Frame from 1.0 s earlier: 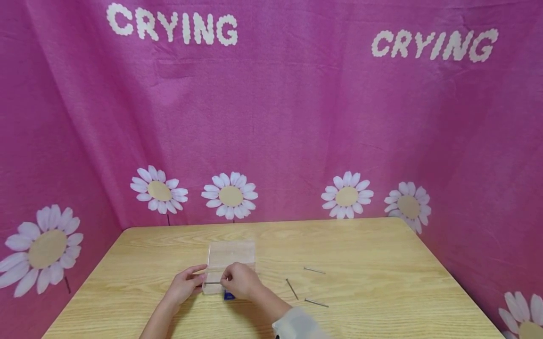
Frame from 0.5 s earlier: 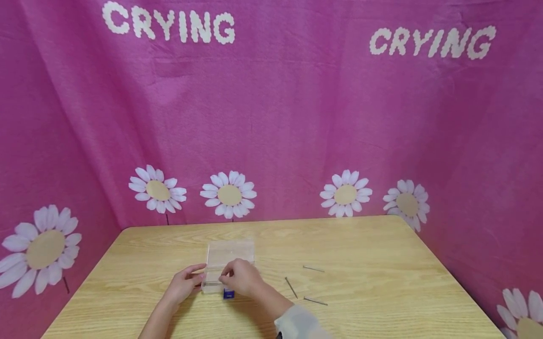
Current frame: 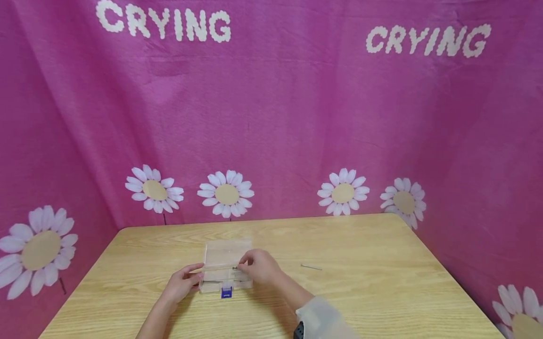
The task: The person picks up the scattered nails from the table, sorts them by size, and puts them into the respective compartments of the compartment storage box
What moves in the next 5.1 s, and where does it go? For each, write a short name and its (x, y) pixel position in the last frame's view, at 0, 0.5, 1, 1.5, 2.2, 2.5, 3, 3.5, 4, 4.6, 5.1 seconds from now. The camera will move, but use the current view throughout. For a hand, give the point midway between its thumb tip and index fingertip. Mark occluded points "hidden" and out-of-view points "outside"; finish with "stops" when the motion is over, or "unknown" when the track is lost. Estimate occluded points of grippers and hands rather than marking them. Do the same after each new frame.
long steel nail: (311, 267) (311, 267) (311, 267) (311, 267) (311, 267) (310, 267) (311, 267) (311, 267) (298, 264) (281, 263) (260, 266)
right hand: (244, 262) (263, 260) (290, 257) (312, 258) (320, 264) (320, 264) (320, 266) (320, 265) (308, 261) (292, 261) (273, 261)

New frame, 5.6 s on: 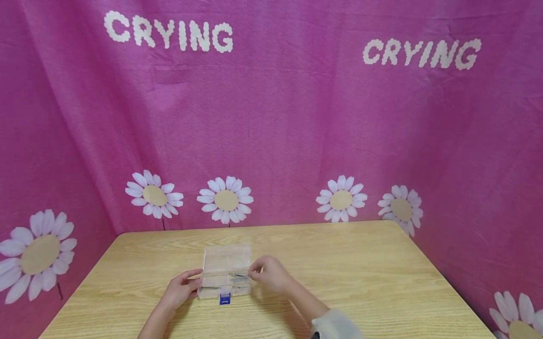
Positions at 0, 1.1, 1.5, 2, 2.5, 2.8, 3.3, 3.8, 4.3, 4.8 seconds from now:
long steel nail: (240, 275) (215, 285) (213, 286) (212, 287) (211, 287) hidden hidden hidden hidden hidden
right hand: (254, 270) (232, 280) (229, 282) (228, 283) (229, 280) (233, 277) (244, 275) (262, 275) (279, 280) (299, 292)

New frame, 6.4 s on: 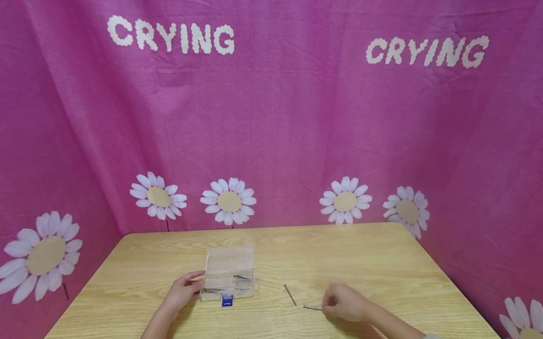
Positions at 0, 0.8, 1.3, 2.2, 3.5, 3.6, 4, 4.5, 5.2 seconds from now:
long steel nail: (315, 308) (305, 299) (291, 292) (265, 282) (224, 284) (222, 285) (217, 286) (215, 288) (213, 290)
right hand: (324, 305) (316, 294) (302, 289) (278, 280) (241, 282) (239, 283) (235, 283) (231, 284) (230, 282)

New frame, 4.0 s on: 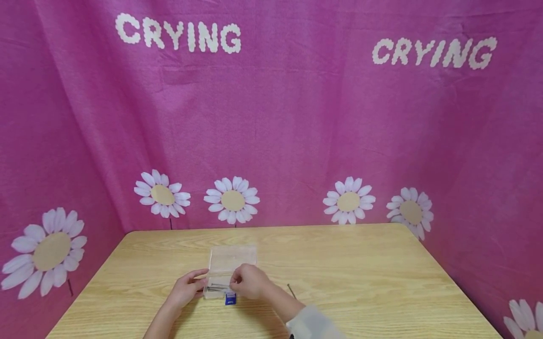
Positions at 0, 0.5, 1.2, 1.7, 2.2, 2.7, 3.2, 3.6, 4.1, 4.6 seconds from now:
right hand: (238, 282) (234, 283) (233, 280) (246, 277) (264, 278) (285, 283) (298, 291) stops

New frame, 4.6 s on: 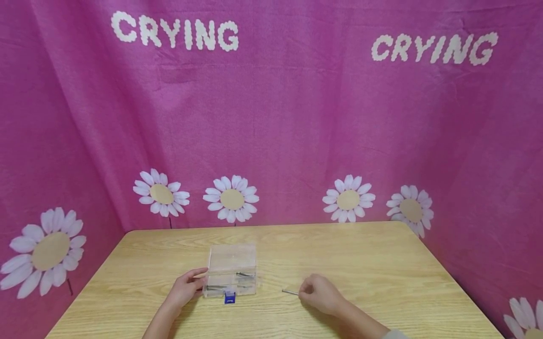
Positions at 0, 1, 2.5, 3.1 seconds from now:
long steel nail: (291, 293) (270, 283) (218, 284) (214, 286)
right hand: (301, 291) (283, 280) (234, 280) (231, 281)

